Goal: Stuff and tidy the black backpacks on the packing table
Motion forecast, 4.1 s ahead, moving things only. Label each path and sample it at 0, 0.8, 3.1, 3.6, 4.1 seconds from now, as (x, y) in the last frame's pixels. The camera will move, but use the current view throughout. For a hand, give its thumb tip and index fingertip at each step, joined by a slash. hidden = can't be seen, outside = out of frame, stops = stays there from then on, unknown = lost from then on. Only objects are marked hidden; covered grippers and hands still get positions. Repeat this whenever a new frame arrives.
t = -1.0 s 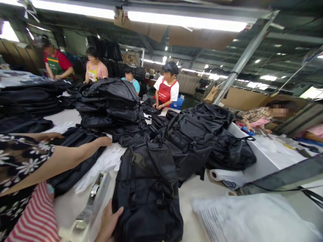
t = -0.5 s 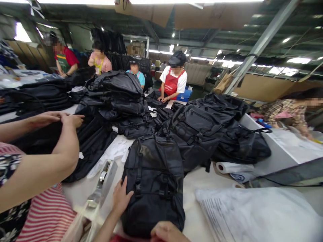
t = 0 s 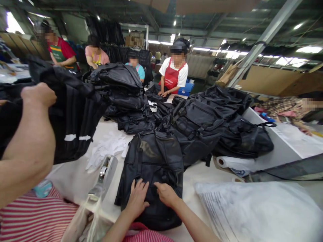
left hand: (147, 203)/(149, 183) (150, 211)/(153, 206) unknown
right hand: (159, 191)/(153, 185) (161, 204)/(154, 199) unknown

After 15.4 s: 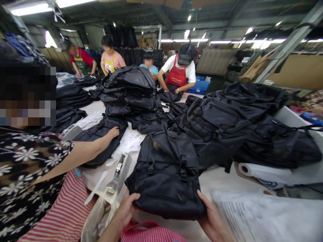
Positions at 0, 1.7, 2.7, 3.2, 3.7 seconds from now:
left hand: (140, 195)/(136, 182) (169, 191)/(171, 190) (170, 216)/(166, 228) (154, 189)/(157, 192) (168, 211)/(168, 216)
right hand: (197, 190)/(190, 188) (170, 202)/(165, 203) (164, 200)/(160, 194) (174, 188)/(168, 194) (177, 215)/(169, 220)

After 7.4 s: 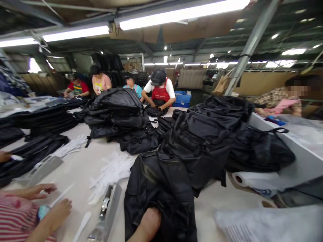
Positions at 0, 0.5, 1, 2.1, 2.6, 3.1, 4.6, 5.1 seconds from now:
black backpack: hidden (171, 188) (171, 188) (171, 188) (171, 188) (171, 188) (164, 198) (166, 192)
translucent plastic bag: hidden hidden (221, 202) (182, 221) (172, 217) (161, 213) hidden hidden
translucent printed plastic bag: hidden hidden hidden (267, 217) outside hidden hidden hidden

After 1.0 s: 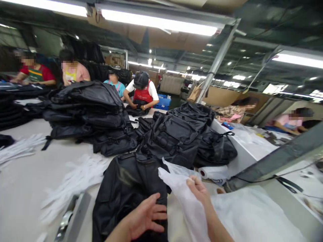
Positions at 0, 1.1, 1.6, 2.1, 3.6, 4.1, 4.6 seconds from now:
black backpack: (132, 195) (132, 195) (132, 195) (132, 195) (135, 201) (138, 194) (130, 193)
translucent plastic bag: (184, 195) (152, 220) (142, 219) (130, 218) hidden hidden (140, 219)
translucent printed plastic bag: hidden (214, 200) (246, 231) hidden hidden hidden hidden
left hand: (153, 196)/(161, 197) (144, 208)/(142, 207) unknown
right hand: (179, 184)/(180, 189) (224, 201)/(221, 196) (314, 230)/(311, 223) (215, 219)/(214, 194) unknown

